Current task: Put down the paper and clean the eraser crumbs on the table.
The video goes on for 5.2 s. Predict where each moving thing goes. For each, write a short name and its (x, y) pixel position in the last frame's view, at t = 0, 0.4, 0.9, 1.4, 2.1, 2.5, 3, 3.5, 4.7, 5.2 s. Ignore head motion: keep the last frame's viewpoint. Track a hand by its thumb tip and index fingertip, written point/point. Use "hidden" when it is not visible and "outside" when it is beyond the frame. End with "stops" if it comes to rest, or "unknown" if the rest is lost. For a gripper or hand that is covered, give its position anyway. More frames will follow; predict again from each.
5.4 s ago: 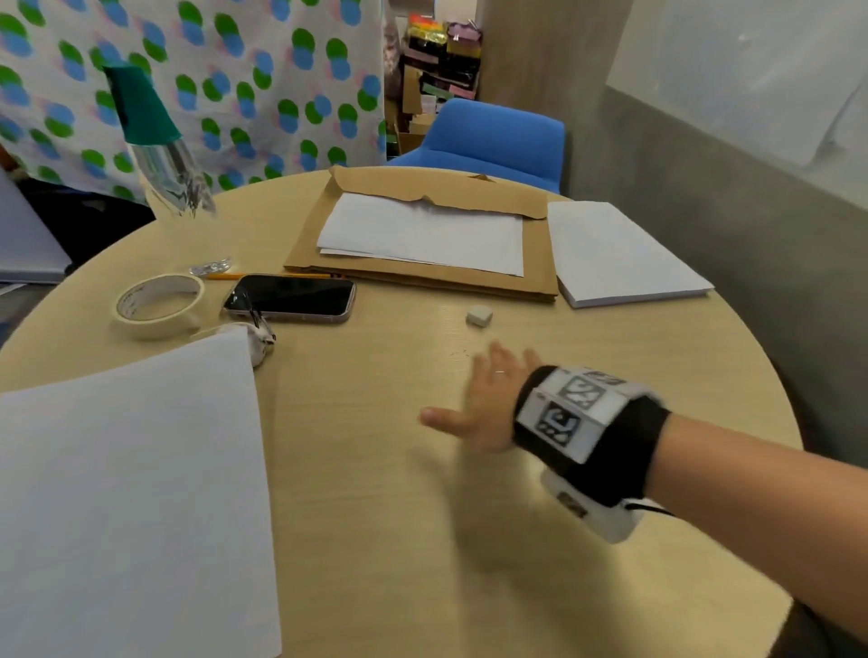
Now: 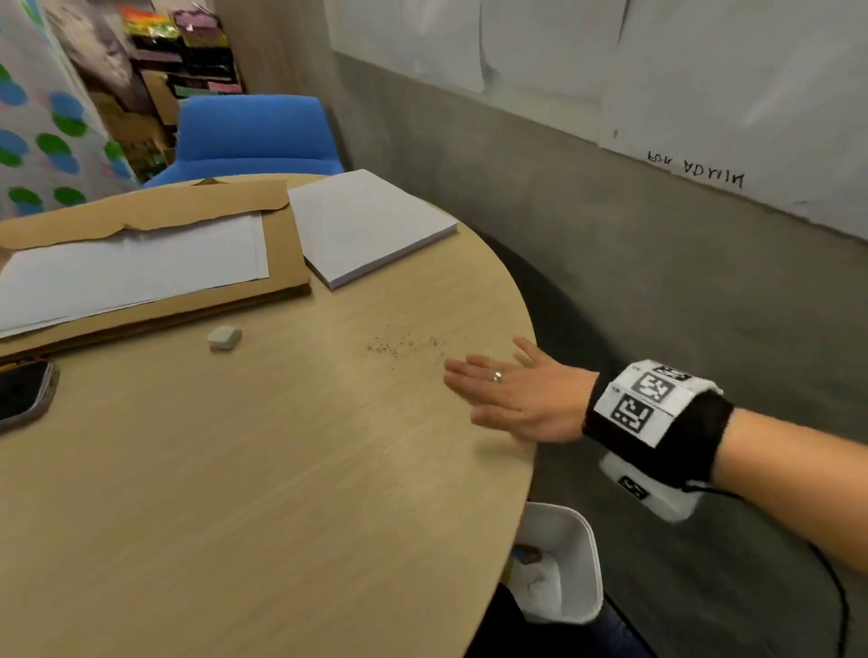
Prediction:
small white plastic trash bin: (553, 563) (553, 563) (553, 563) hidden hidden hidden (561, 446) (571, 407) (561, 386) (574, 404)

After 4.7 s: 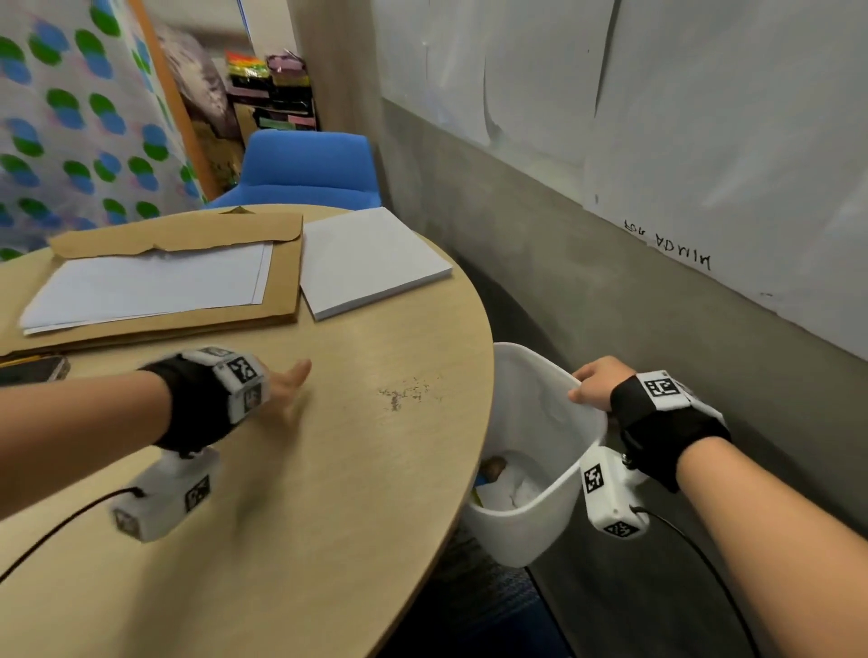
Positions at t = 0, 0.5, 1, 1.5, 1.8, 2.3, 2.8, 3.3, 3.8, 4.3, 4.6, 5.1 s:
small white plastic trash bin: (532, 448) (539, 470) (545, 484) (546, 470) (550, 471) (533, 448) (541, 462) (535, 470) (524, 491) (528, 516) (525, 521) (549, 546)
left hand: (313, 363)/(253, 357) (495, 372)/(443, 358) (598, 469)/(542, 429) (326, 344)/(301, 346) (387, 362)/(343, 353) (367, 306)/(320, 316) (592, 415)/(565, 389) (205, 437)/(123, 431) (494, 412)/(452, 392) (330, 459)/(268, 424) (509, 458)/(466, 406) (608, 563)/(558, 512)
right hand: (570, 398)/(564, 390) (587, 410)/(580, 404) (580, 419)/(575, 410) (617, 442)/(595, 435) (645, 475)/(620, 467) (609, 478)/(598, 473) (604, 489)/(585, 476) (609, 508)/(582, 487) (604, 526)/(581, 514) (609, 551)/(586, 533) (604, 552)/(581, 540) (613, 568)/(588, 566)

